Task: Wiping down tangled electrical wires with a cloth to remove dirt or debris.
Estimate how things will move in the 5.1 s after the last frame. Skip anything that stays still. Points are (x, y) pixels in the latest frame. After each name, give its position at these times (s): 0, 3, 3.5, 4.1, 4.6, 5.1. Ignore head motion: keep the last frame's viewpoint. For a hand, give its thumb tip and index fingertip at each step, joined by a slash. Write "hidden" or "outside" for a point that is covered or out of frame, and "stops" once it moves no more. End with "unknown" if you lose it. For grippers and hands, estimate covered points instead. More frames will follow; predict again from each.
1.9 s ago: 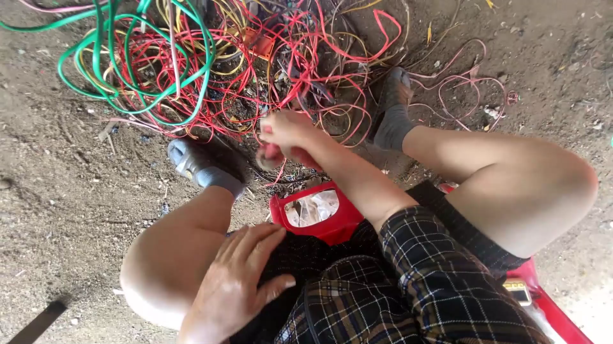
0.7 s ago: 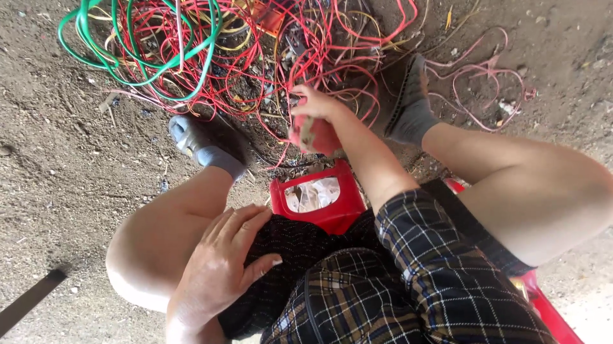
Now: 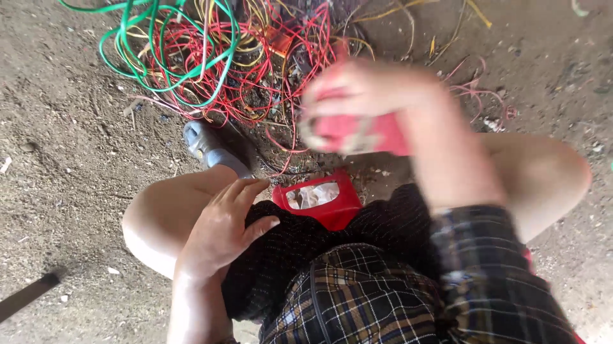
red cloth with beige patches: (352, 132) hidden hidden (493, 136) (336, 201) (349, 121)
long red electrical wire: (330, 53) outside (504, 123) (398, 88) (316, 111) (291, 95)
left hand: (279, 220)/(269, 183) outside (245, 77)/(243, 85) (296, 123)/(293, 119) (324, 114)/(317, 115) (296, 100)/(290, 104)

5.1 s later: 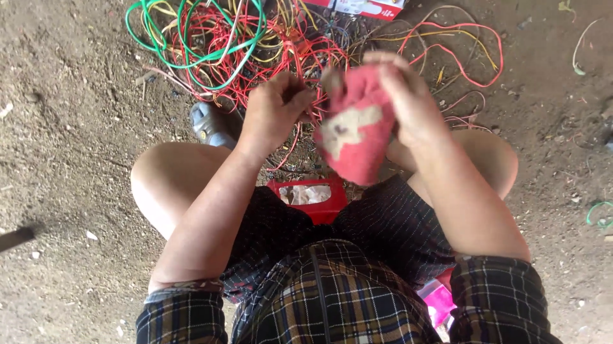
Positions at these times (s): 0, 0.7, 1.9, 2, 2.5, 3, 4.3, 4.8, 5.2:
red cloth with beige patches: (356, 122) (320, 150) (348, 193) (340, 152) (340, 150) (416, 97) (430, 92) (374, 101) (401, 89)
long red electrical wire: (311, 86) (289, 93) (235, 114) (248, 121) (344, 75) (371, 147) (330, 58) (336, 117) (338, 110)
left hand: (312, 94)/(305, 98) (264, 52)/(264, 57) (198, 30)/(198, 39) (231, 45)/(231, 46) (333, 125)/(329, 122) (354, 165)/(355, 162) (222, 25)/(219, 23) (349, 128)/(353, 101) (334, 137)/(353, 105)
right hand: (370, 81)/(361, 64) (327, 139)/(330, 134) (336, 190)/(334, 184) (347, 158)/(337, 147) (336, 115)/(339, 74) (441, 43)/(439, 49) (472, 40)/(505, 15) (402, 53)/(423, 24) (438, 40)/(455, 18)

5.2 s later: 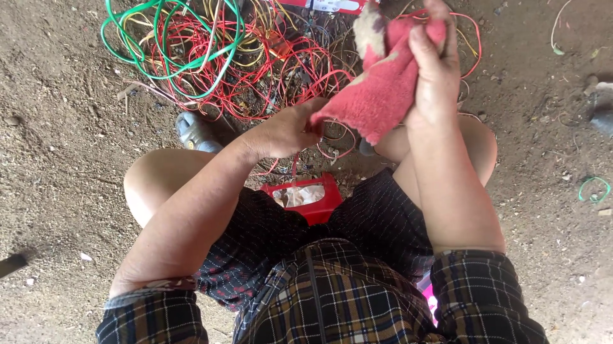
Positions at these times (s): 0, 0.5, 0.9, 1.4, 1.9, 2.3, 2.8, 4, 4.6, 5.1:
red cloth with beige patches: (381, 84) (383, 80) (364, 91) (357, 133) (363, 122) (371, 86) hidden (376, 91) (382, 113) (323, 101)
long red electrical wire: (321, 110) (321, 109) (318, 119) (325, 124) (329, 118) (316, 93) (332, 93) (307, 29) (330, 65) (308, 74)
left hand: (319, 137)/(336, 104) (319, 115)/(330, 126) (326, 130)/(334, 132) (323, 136)/(338, 125) (311, 130)/(312, 146) (300, 114)/(300, 125) (223, 118)/(224, 150) (342, 64)/(345, 77) (321, 91)/(323, 95) (325, 109)/(328, 119)
right hand: (412, 32)/(428, 9) (418, 27)/(431, 7) (385, 45)/(403, 12) (352, 93)/(347, 53) (359, 83)/(353, 46) (400, 37)/(421, 9) unknown

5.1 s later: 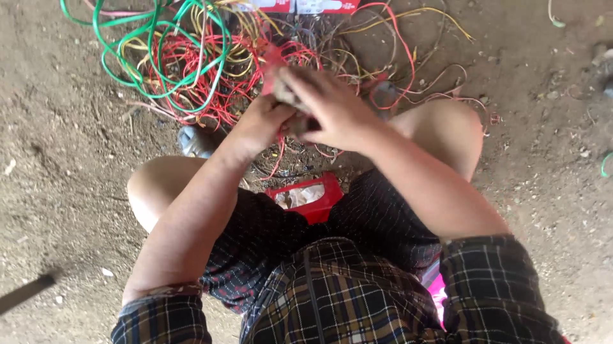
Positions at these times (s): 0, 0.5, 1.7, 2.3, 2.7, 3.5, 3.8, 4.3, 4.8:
red cloth with beige patches: (290, 96) (349, 76) (279, 83) (384, 72) (416, 68) (321, 107) (362, 48) (400, 57) (358, 105)
long red electrical wire: (273, 72) (214, 66) (266, 99) (260, 85) (154, 51) (291, 98) (294, 100) (201, 67) (178, 75)
left hand: (295, 104)/(301, 113) (164, 70)/(174, 85) (272, 98)/(277, 107) (189, 108)/(203, 95) (45, 81)/(54, 86) (288, 100)/(286, 112) (274, 124)/(284, 128) (139, 70)/(157, 75) (177, 53)/(172, 46)
right hand: (301, 132)/(288, 69) (381, 65)/(351, 30) (278, 103)/(282, 68) (390, 20)/(402, 26) (414, 49)/(428, 30) (317, 73)/(324, 59) (375, 30)/(363, 37) (411, 34)/(414, 20) (343, 73)/(349, 99)

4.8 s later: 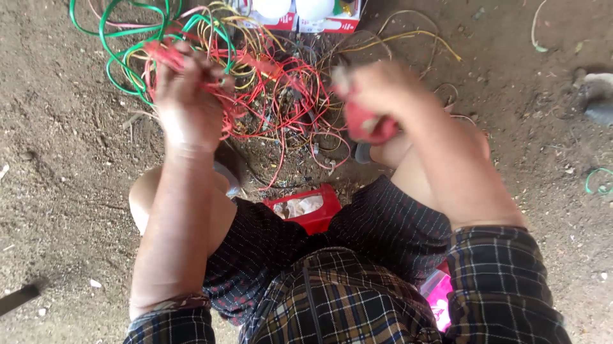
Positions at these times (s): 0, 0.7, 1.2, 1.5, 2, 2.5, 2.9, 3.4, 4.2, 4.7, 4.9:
red cloth with beige patches: (364, 115) (340, 96) (315, 102) (354, 56) (354, 139) (334, 197) (313, 176) (310, 190) (350, 123) (345, 110) (341, 118)
long red electrical wire: (196, 81) (281, 79) (296, 110) (285, 105) (294, 125) (259, 115) (244, 97) (235, 122) (262, 97) (269, 102) (266, 101)
left hand: (197, 61)/(193, 54) (290, 103)/(292, 99) (301, 113)/(301, 119) (268, 101)/(276, 107) (275, 118)/(285, 123) (204, 57)/(202, 64) (191, 49)/(182, 56) (190, 63)/(194, 61) (188, 80)/(205, 96) (195, 83)/(220, 100) (138, 77)/(221, 88)
right hand: (351, 85)/(355, 109) (339, 78)/(346, 64) (324, 87)/(321, 85) (381, 44)/(385, 39) (320, 140)/(297, 93) (326, 193)/(285, 187) (306, 171)/(268, 144) (307, 203)/(301, 199) (332, 101)/(343, 87) (320, 106)/(332, 97) (323, 96)/(328, 96)

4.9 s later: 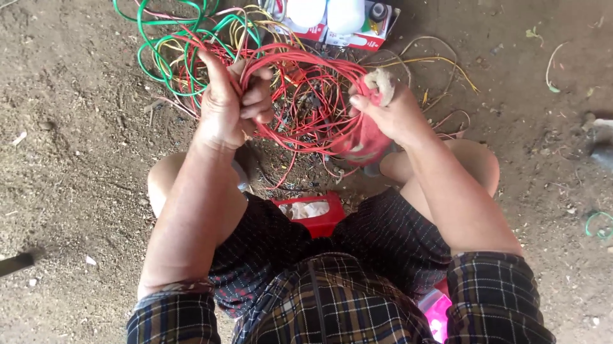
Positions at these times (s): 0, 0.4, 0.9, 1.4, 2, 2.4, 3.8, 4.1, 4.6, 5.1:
red cloth with beige patches: (369, 122) (374, 103) (385, 109) (375, 143) (374, 113) (371, 103) (365, 116) (369, 102) (347, 124) (316, 134)
long red electrical wire: (305, 96) (308, 98) (337, 133) (321, 131) (318, 102) (328, 126) (319, 128) (319, 120) (259, 68) (285, 43)
left hand: (201, 55)/(270, 77) (247, 57)/(274, 91) (314, 145)/(311, 174) (297, 124)/(307, 168) (267, 76)/(286, 91) (314, 163)/(292, 169) (288, 94)/(292, 95) (282, 90)/(303, 112) (188, 51)/(215, 64) (221, 31)/(245, 42)
right hand: (355, 101)/(359, 101) (360, 94)/(365, 86) (371, 92)/(370, 83) (350, 125)/(357, 117) (360, 105)/(368, 102) (361, 94)/(357, 83) (357, 125)/(361, 112) (356, 92)/(362, 72) (334, 119)/(334, 114) (305, 104)/(319, 99)

